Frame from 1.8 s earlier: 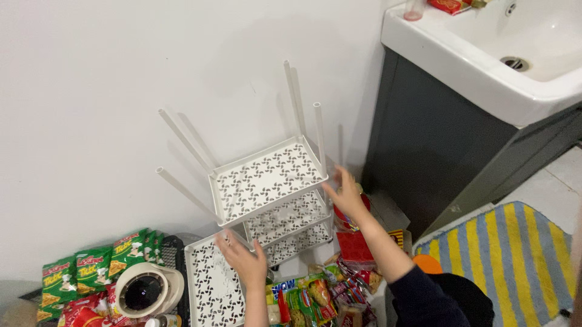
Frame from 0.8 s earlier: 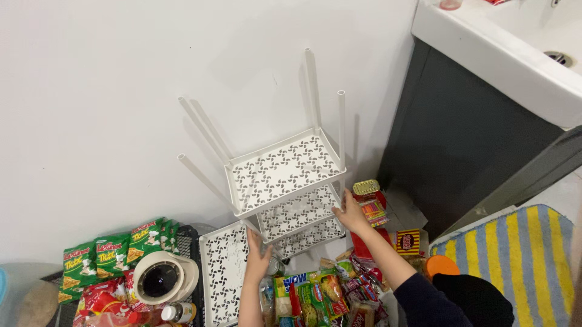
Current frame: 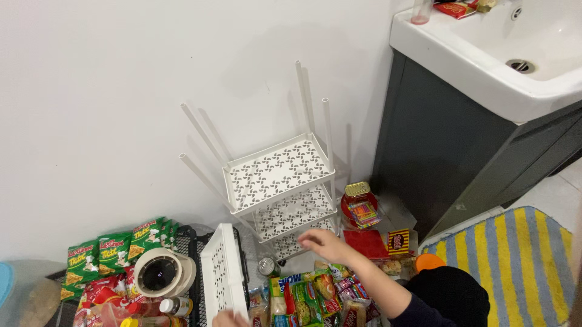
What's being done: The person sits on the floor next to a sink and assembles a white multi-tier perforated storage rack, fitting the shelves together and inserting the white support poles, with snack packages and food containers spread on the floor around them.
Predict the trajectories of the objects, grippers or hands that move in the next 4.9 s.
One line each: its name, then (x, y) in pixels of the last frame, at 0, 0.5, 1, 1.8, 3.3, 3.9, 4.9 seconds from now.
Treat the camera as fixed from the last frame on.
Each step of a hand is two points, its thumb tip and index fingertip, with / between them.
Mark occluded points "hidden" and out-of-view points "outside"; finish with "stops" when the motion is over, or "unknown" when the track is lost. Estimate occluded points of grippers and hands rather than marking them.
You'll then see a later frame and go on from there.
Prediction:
white perforated shelf tray: (224, 275) (277, 262) (271, 127) (247, 105) (242, 111) (247, 114) (252, 124)
left hand: (235, 304)/(228, 304) (246, 310)/(247, 302) (229, 191)/(220, 178) (157, 150)/(172, 141) (168, 151)/(194, 154) (149, 139)/(178, 139) (172, 111)/(180, 115)
right hand: (303, 242)/(298, 239) (356, 235)/(332, 209) (364, 118)/(355, 95) (324, 83)/(316, 80) (318, 91)/(310, 110) (330, 69)/(312, 79) (302, 65)/(298, 79)

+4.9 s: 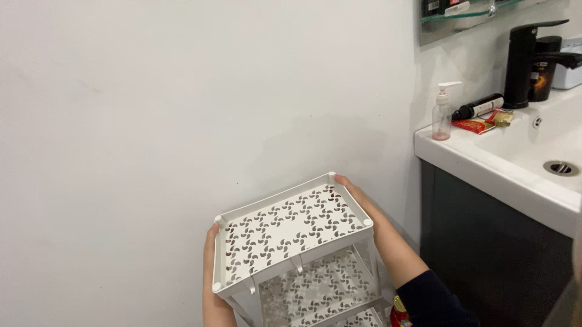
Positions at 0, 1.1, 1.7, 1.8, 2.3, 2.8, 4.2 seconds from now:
left hand: (217, 227)/(223, 228) (209, 230)/(228, 230) (210, 277)/(230, 257) (212, 278)/(228, 257) (214, 278)/(219, 250) outside/(258, 321) outside
right hand: (336, 178)/(332, 187) (349, 177)/(342, 180) (377, 207)/(354, 207) (377, 206)/(354, 206) (379, 207)/(359, 192) (379, 297)/(384, 273) outside

